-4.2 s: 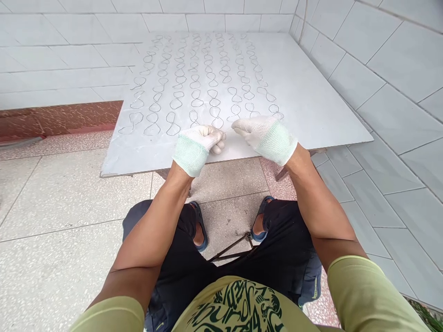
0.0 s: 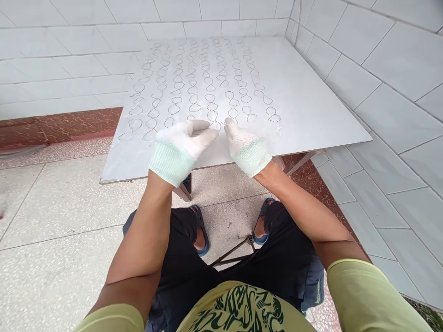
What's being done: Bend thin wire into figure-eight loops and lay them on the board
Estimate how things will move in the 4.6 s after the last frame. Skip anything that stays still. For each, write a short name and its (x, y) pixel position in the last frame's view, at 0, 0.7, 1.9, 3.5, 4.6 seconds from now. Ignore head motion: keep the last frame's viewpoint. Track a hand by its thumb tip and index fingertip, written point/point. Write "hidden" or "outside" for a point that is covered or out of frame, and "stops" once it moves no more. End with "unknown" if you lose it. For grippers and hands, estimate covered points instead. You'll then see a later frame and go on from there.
thin metal wire: (219, 125) (221, 124) (219, 133) (224, 132) (227, 131)
right hand: (231, 131)/(225, 126) (232, 133)/(225, 121) (221, 149)/(214, 143) (220, 126)/(222, 145) (216, 111)/(218, 132)

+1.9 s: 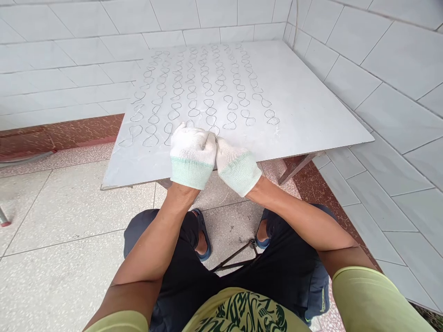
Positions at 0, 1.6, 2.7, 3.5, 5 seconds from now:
thin metal wire: (217, 137) (222, 136) (225, 135) (228, 133) (228, 149)
left hand: (210, 135)/(212, 153) (217, 141)/(223, 143) unknown
right hand: (220, 154)/(213, 147) (218, 131)/(220, 150) (214, 116)/(216, 136) (218, 121)/(220, 136) unknown

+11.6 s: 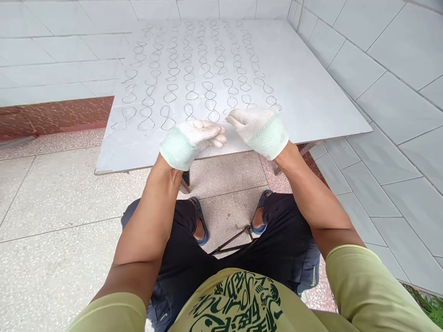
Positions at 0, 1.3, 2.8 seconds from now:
thin metal wire: (226, 125) (226, 123) (218, 117)
left hand: (223, 128)/(222, 133) (232, 128)/(221, 138) (218, 113)/(217, 127)
right hand: (223, 117)/(230, 129) (222, 125)/(221, 131) unknown

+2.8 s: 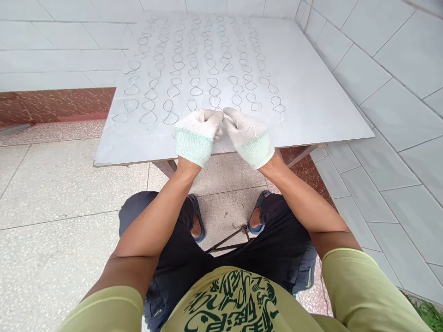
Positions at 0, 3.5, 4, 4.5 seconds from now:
thin metal wire: (223, 114) (219, 125) (219, 123) (221, 129)
left hand: (223, 110)/(221, 124) (217, 115)/(212, 129) (218, 108)/(210, 125) (226, 122)/(217, 135)

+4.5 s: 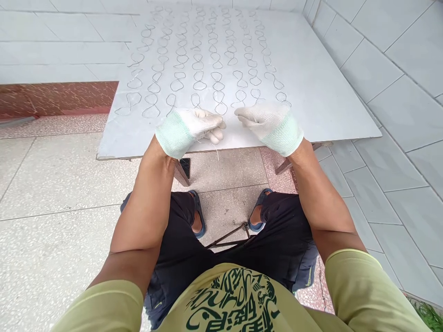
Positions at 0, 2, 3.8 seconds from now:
thin metal wire: (225, 125) (233, 118) (230, 107)
left hand: (229, 117)/(220, 130) (235, 121)/(229, 135) (226, 121)/(223, 131)
right hand: (238, 117)/(234, 124) (230, 124)/(227, 128) (235, 93)/(239, 111)

